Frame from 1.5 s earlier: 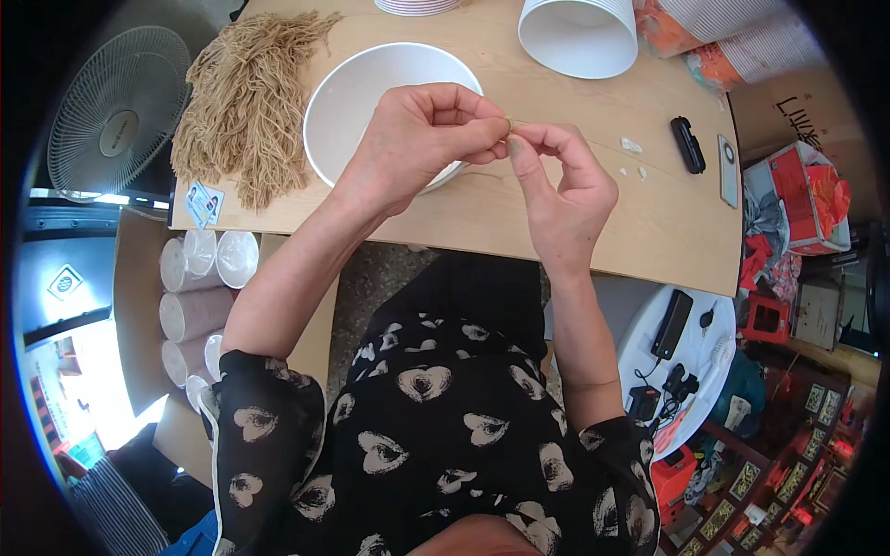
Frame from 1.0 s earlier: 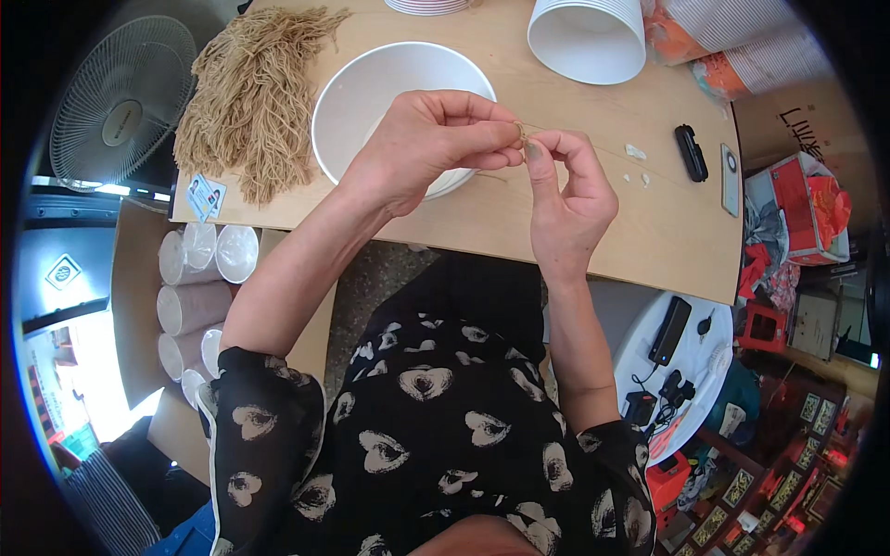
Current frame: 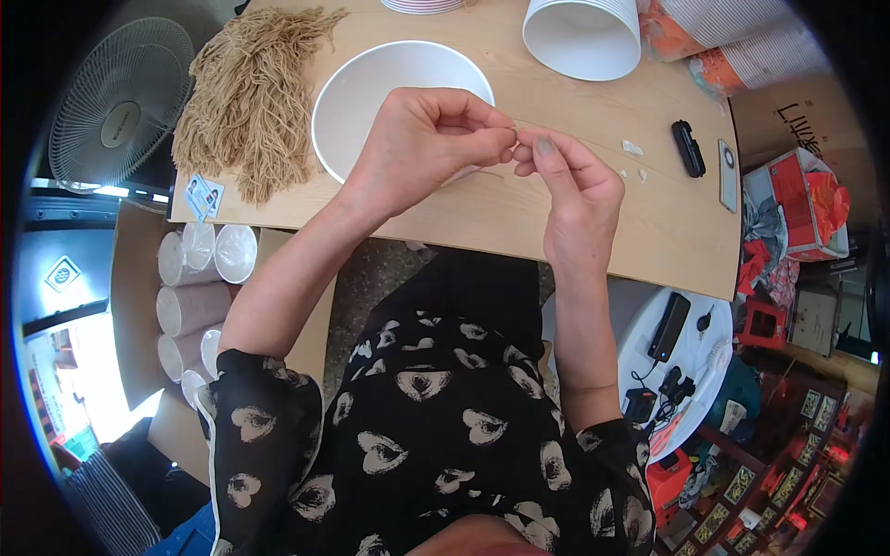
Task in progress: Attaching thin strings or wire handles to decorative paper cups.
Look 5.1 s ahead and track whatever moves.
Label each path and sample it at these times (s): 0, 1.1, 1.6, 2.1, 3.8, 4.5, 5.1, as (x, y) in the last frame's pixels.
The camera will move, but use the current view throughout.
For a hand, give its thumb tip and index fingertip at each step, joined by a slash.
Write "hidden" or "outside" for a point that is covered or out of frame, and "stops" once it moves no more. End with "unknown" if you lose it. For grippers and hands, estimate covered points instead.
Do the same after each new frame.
tan twine string: (516, 140) (513, 149) (514, 165) (510, 164) (534, 159) (550, 179) (548, 228)
left hand: (505, 138)/(505, 131) (498, 152)/(501, 141) (498, 165)/(501, 153) (499, 167)/(498, 159) (511, 163)/(515, 152) (518, 187)/(521, 180) (369, 109)/(355, 51)
right hand: (537, 141)/(525, 132) (528, 148)/(521, 136) (522, 161)/(518, 153) (523, 159)/(519, 149) (549, 149)/(540, 158) (579, 185)/(559, 186) (647, 280)/(620, 277)

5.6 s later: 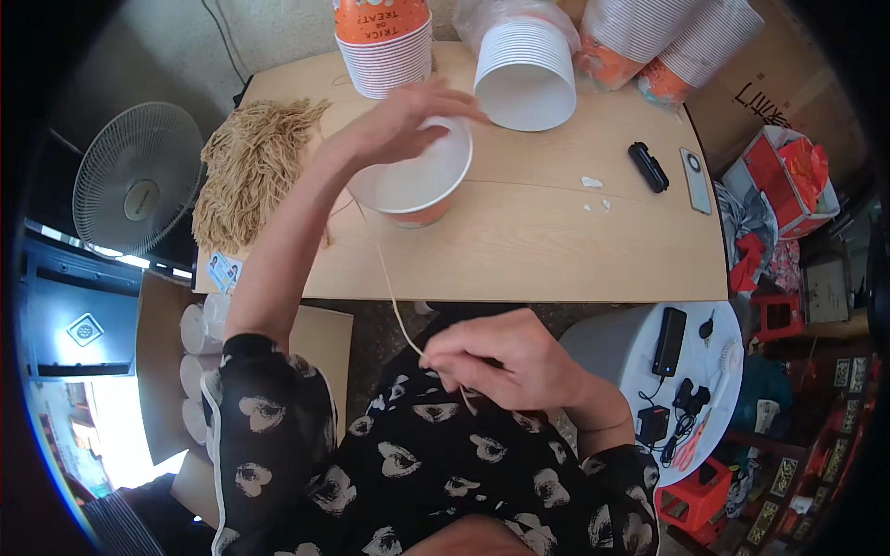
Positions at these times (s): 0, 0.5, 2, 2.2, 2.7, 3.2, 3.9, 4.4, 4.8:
orange paper bucket with white interior: (412, 167) (400, 166) (394, 173) (394, 173) (407, 193) (404, 188) (406, 189) (416, 180) (420, 179)
tan twine string: (394, 299) (425, 240) (389, 248) (376, 229) (342, 202) (405, 235) (413, 236) (412, 227) (413, 226)
left hand: (433, 131)/(462, 112) (415, 108)/(432, 86) (389, 313)/(391, 299) (330, 268)/(331, 253) (301, 201)/(300, 192) (392, 253)/(394, 240) (405, 240)/(406, 237) stops
right hand: (444, 364)/(432, 363) (476, 317)/(464, 321) (423, 294)/(427, 295) (454, 220)/(449, 202) (436, 245)/(430, 235) (426, 234)/(421, 223) (422, 233)/(420, 220) (423, 217)/(418, 214) (419, 223)/(417, 218)

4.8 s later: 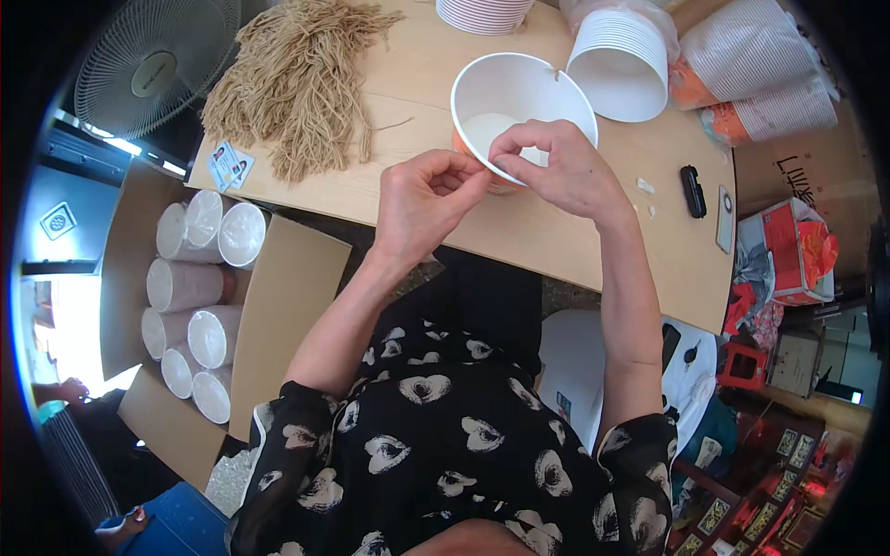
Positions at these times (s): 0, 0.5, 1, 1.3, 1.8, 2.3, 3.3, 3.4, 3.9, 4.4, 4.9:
orange paper bucket with white interior: (520, 120) (517, 119) (533, 119) (531, 117) (550, 126) (554, 123) (553, 133) (558, 135) stops
tan twine string: (492, 165) (492, 146) (499, 112) (529, 134) (553, 131) (548, 137) (545, 133) (558, 136) (551, 142) (545, 146) (543, 149)
left hand: (484, 177)/(481, 172) (412, 146)/(415, 134) (526, 68)/(535, 70) (531, 117)/(539, 117) (530, 134)/(543, 128) (535, 145)/(544, 108) (526, 136)/(530, 141) (524, 134)/(529, 139) (529, 139)/(532, 141) (526, 148)/(528, 138) (530, 160)/(530, 146)
right hand: (502, 164)/(498, 158) (513, 129)/(513, 130) (515, 145)/(516, 139) (560, 122)/(560, 118) (578, 129)/(571, 131) (557, 127)/(548, 127) (574, 121)/(571, 114) (567, 140)/(576, 131) (543, 162)/(553, 152) (541, 163)/(548, 158) (547, 160)/(548, 158)

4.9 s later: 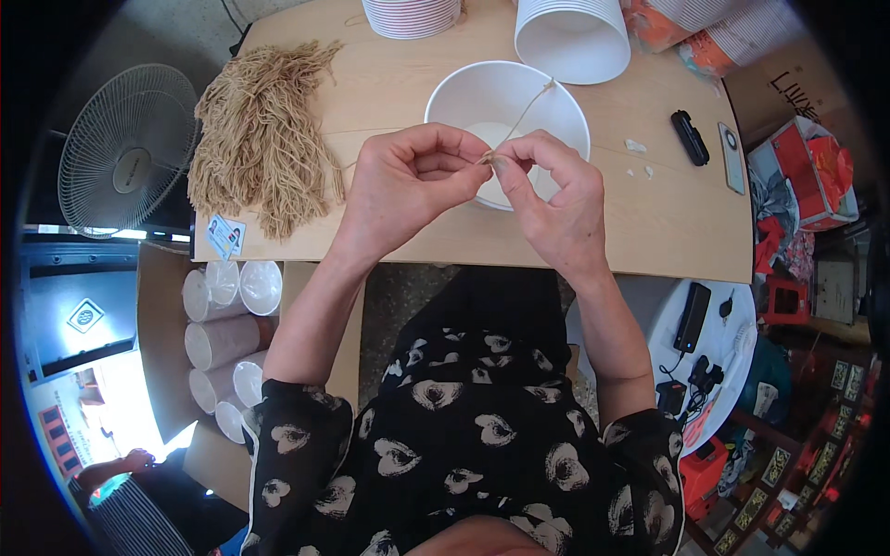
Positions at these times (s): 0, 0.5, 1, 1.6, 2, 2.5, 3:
tan twine string: (494, 153) (494, 163) (493, 166) (493, 177) (503, 174) stops
left hand: (483, 169)/(480, 153) (477, 165)/(480, 154) (478, 170)/(480, 157) (482, 184)/(482, 171) (487, 184)/(483, 175) stops

